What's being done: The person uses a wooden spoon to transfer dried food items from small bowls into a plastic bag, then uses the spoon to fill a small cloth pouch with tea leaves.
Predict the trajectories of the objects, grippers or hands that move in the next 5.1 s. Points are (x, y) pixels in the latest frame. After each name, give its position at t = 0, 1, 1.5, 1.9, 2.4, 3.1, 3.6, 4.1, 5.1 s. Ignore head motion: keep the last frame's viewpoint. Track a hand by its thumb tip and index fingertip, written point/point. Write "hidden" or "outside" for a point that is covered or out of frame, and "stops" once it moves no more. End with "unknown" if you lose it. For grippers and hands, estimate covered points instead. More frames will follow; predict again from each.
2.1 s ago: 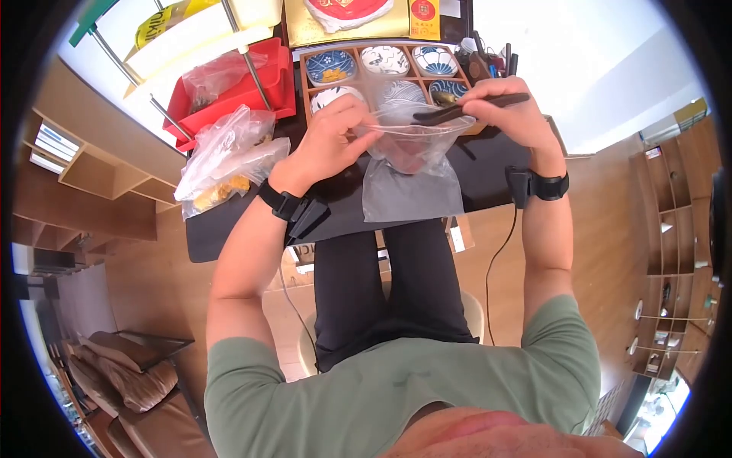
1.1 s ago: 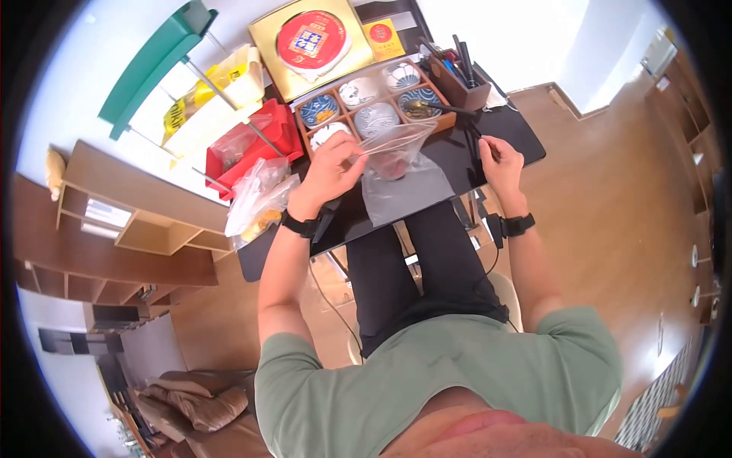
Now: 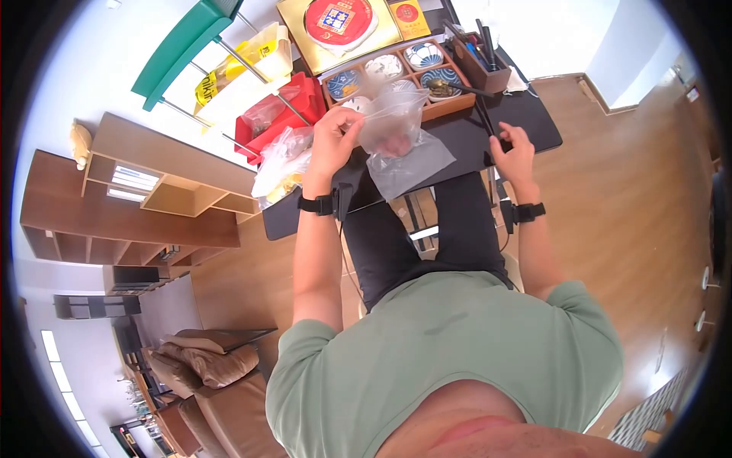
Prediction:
clear zip bag of dried red fruit: (395, 128) (378, 133) (381, 130) (392, 138) (395, 151) stops
left hand: (360, 122)/(361, 118) (332, 116)/(333, 112) (339, 123)/(336, 118) (369, 119)/(363, 105) (397, 125)/(394, 119) (401, 130)/(395, 125) (388, 129)/(385, 124) stops
right hand: (496, 138)/(503, 125) (412, 90)/(417, 86) (412, 91)/(412, 86) (413, 106)/(419, 104) (420, 122)/(424, 119) (413, 124)/(417, 123) (414, 123)/(417, 123) (412, 122)/(414, 119) (405, 129)/(406, 124)

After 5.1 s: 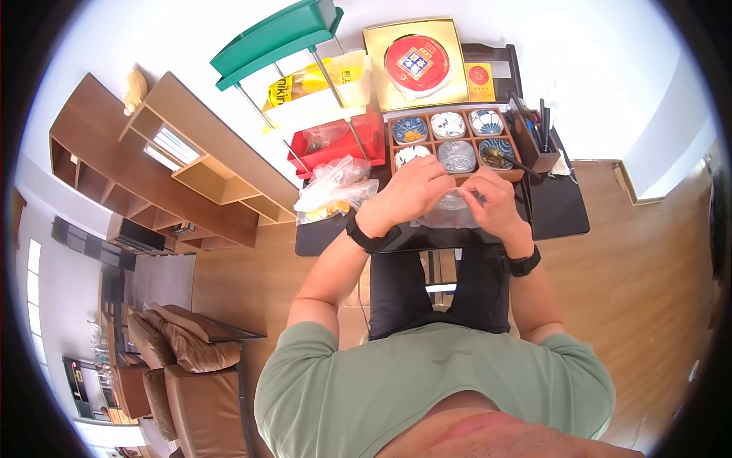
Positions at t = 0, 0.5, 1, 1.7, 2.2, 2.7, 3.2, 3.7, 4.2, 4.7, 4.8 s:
clear zip bag of dried red fruit: (447, 210) (446, 207) (437, 204) (443, 200) (455, 194) (452, 215) (465, 219) (453, 209) (323, 146) (341, 137) (345, 134)
left hand: (448, 192)/(448, 187) (440, 188)/(439, 183) (424, 180)/(422, 176) (411, 174)/(409, 171) (423, 196)/(421, 188) (409, 204)/(417, 202) (442, 220)/(444, 199) (429, 214)/(436, 205) (304, 158)/(306, 153) (327, 125)/(325, 117) (331, 129)/(329, 124)
right hand: (463, 192)/(466, 188) (466, 193)/(466, 191) (470, 189)/(467, 184) (478, 176)/(477, 169) (480, 192)/(486, 167) (475, 193)/(475, 192) (482, 193)/(476, 196) (477, 202)/(472, 197) (473, 202)/(471, 200) (471, 205)/(472, 207) (471, 205)/(472, 206)

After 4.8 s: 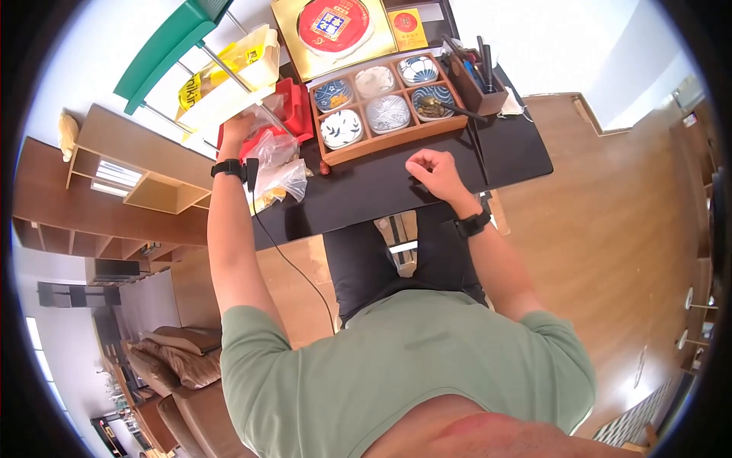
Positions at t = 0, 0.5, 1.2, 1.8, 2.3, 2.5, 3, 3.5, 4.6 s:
small white cloth pouch: hidden hidden (511, 104) (509, 98) (517, 104) (522, 103) (505, 105) (501, 114) (388, 166)
left hand: (252, 114)/(250, 109) (253, 111)/(245, 101) (276, 186)/(275, 188) (328, 201)/(327, 209) (330, 202)/(328, 211) (330, 202)/(327, 211) (349, 192)/(345, 202) (354, 196)/(350, 205) (382, 178)/(387, 172)
right hand: (409, 165)/(411, 166) (407, 166)/(409, 166) (428, 170)/(435, 176) (509, 109)/(509, 107) (529, 100)/(530, 99) (538, 100)/(535, 100) (528, 99)/(520, 95) (519, 110)/(513, 108) (390, 174)/(387, 174)

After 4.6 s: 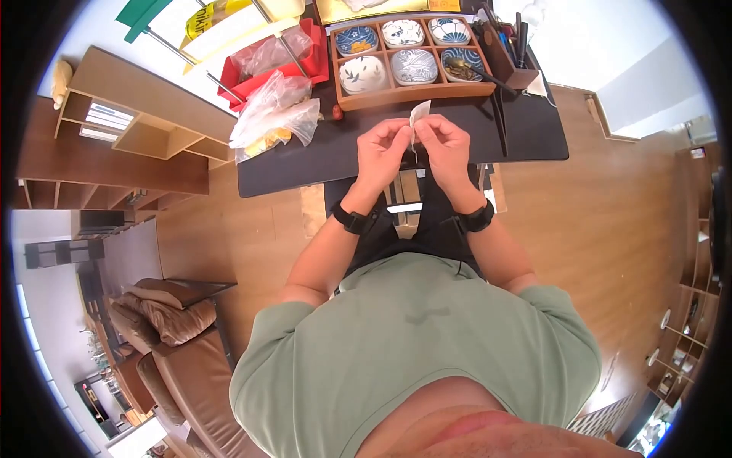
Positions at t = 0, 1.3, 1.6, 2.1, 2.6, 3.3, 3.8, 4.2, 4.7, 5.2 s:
dark wooden tongs: (501, 121) (501, 121) (501, 121) (506, 112) (507, 105) (503, 104) stops
small white cloth pouch: (419, 116) (422, 122) (406, 135) (408, 131) (411, 130) (419, 98) (400, 115) (403, 113) (400, 83) (403, 101)
left hand: (407, 129)/(413, 123) (403, 129)/(403, 133) (391, 133)/(397, 132) (395, 143)/(392, 137) (400, 136)/(392, 133) (409, 92)/(398, 87) (400, 104)/(387, 100) (394, 97)/(393, 99) (408, 96)/(405, 59) (413, 118)/(421, 96)
right hand: (417, 125)/(413, 125) (415, 137)/(421, 137) (478, 125)/(489, 125) (507, 127)/(510, 127) (509, 111)/(516, 110) (412, 73)/(404, 63) (404, 102)/(403, 95) (408, 95)/(411, 91) (410, 86)/(409, 83) (421, 102)/(422, 106)

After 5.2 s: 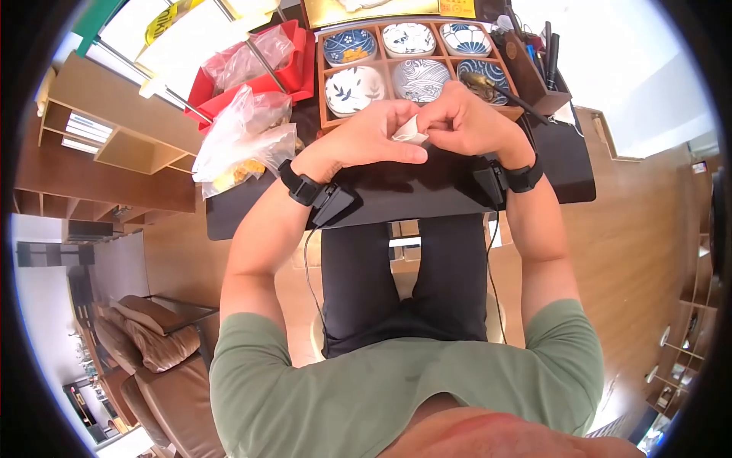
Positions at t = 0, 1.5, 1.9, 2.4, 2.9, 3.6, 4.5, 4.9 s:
dark wooden spoon: (517, 101) (517, 101) (516, 88) (523, 66) (511, 72) (511, 68) (481, 91) (503, 76)
left hand: (422, 157)/(432, 123) (423, 128)/(427, 125) (422, 127)/(425, 125) (420, 130)/(423, 126) (423, 128)/(423, 127) (422, 131)/(424, 129) (431, 144)/(435, 141) (428, 138)/(431, 138)
right hand: (433, 133)/(434, 138) (539, 96)/(547, 78) (538, 98)/(538, 86) (539, 51)/(539, 52) (535, 54)/(536, 58) (536, 53)/(534, 57) (519, 65)/(516, 66) (553, 67)/(544, 65)

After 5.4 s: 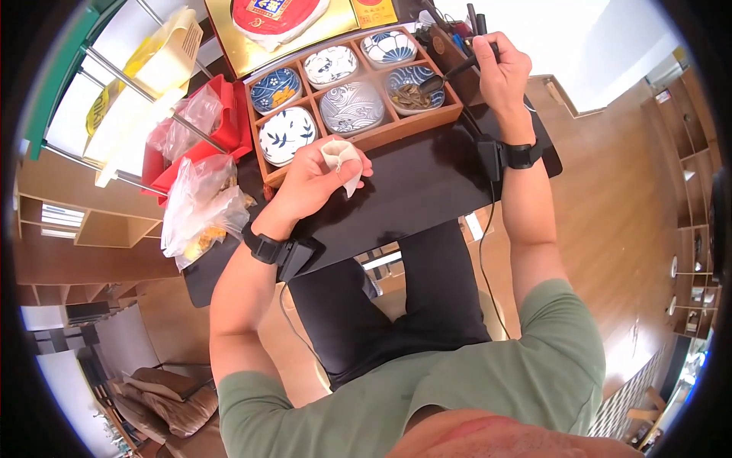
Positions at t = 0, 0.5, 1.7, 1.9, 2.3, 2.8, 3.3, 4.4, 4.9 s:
dark wooden spoon: (460, 69) (440, 71) (443, 70) (432, 73) (404, 108) (457, 57) (454, 73) (443, 67) (447, 62)
right hand: (477, 38)/(476, 43) (461, 39)/(462, 47) (471, 36)/(466, 44) (473, 36)/(467, 43) (445, 68)/(440, 72) (494, 36)/(489, 42) (469, 43)/(472, 51) (466, 38)/(467, 43) (475, 34)/(470, 40)

